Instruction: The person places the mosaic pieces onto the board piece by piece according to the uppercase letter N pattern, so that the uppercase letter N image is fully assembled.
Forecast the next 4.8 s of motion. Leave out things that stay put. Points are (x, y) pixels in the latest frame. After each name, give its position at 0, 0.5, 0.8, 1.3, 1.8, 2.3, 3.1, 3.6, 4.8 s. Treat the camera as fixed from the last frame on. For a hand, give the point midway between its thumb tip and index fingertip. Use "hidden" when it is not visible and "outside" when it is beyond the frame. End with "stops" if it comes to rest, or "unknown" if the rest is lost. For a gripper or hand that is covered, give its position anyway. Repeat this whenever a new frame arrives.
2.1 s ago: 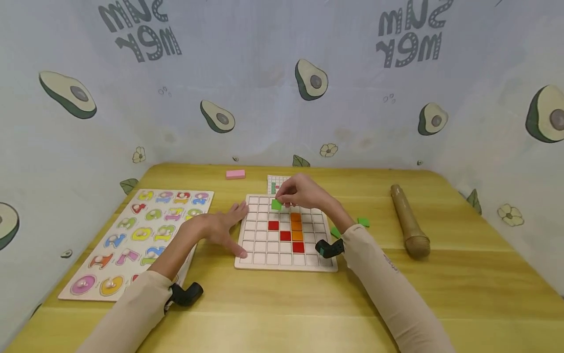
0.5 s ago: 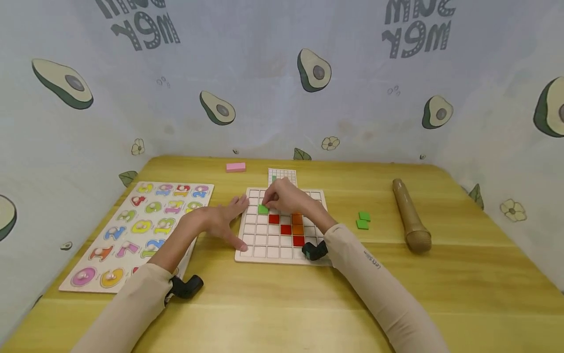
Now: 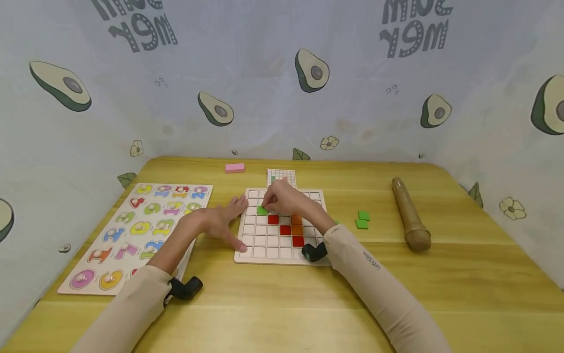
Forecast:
right hand: (273, 210) (283, 200) (296, 196) (316, 199) (344, 209) (363, 211) (373, 215) (372, 219) (374, 220)

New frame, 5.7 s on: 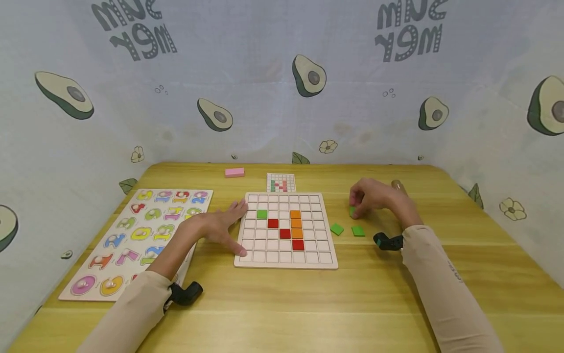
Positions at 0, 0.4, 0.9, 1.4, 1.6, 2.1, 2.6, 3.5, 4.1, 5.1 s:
green square mosaic tile: (352, 211) (347, 207) (340, 206) (323, 205) (318, 205) (299, 208) (289, 212) (269, 215) (261, 219) (260, 223)
right hand: (364, 212) (357, 206) (348, 202) (334, 202) (328, 202) (311, 204) (301, 209) (281, 213) (271, 216) (270, 220)

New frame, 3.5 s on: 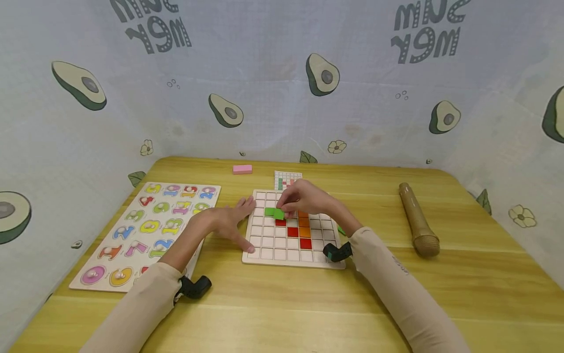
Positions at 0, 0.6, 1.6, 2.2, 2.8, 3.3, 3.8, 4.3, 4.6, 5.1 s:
green square mosaic tile: (279, 214) (270, 218) stops
right hand: (290, 211) (280, 214) (279, 219) (281, 220) (282, 218) (300, 213) (324, 214) (338, 218) (344, 222) (356, 229)

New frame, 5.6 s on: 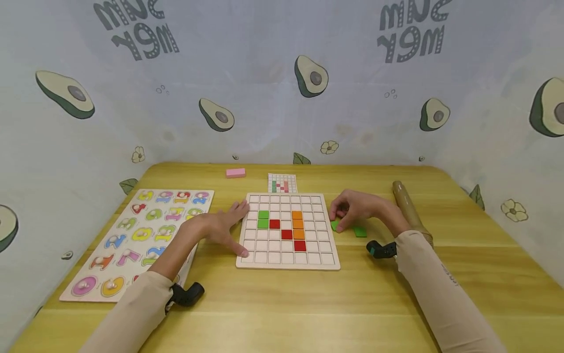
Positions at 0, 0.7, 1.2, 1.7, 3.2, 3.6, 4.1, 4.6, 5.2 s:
green square mosaic tile: (336, 226) (334, 220) (333, 216) (324, 216) (283, 222) (268, 226) (263, 231) stops
right hand: (346, 227) (346, 224) (345, 219) (335, 213) (294, 220) (280, 224) (273, 228) (271, 230) (272, 233)

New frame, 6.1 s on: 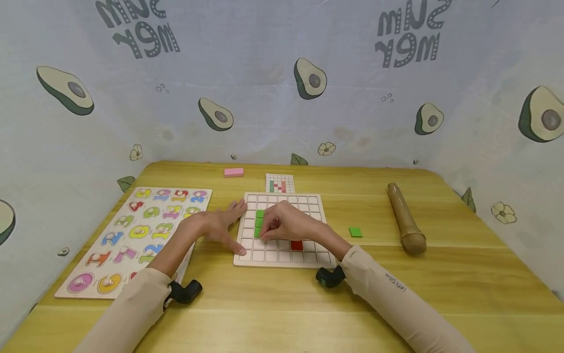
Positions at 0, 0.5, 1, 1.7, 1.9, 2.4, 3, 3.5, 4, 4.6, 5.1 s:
green square mosaic tile: (355, 231) (355, 231) (355, 231) (355, 231) (355, 231) (355, 232) (347, 224) (342, 217) (338, 217) (335, 216) (329, 217)
right hand: (271, 242) (294, 235) (320, 228) (349, 231) (354, 230) (363, 230) (358, 224) (353, 218) (350, 219) (346, 217) (338, 214)

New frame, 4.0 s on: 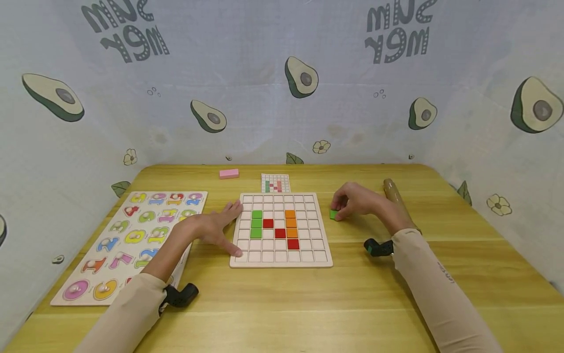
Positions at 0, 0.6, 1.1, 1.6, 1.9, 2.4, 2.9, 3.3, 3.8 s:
green square mosaic tile: (333, 215) (330, 213) (324, 215) (305, 215) (294, 218) (277, 224) (261, 233) (255, 238) hidden
right hand: (345, 216) (341, 215) (333, 212) (313, 212) (303, 217) (286, 222) (269, 231) (265, 236) unknown

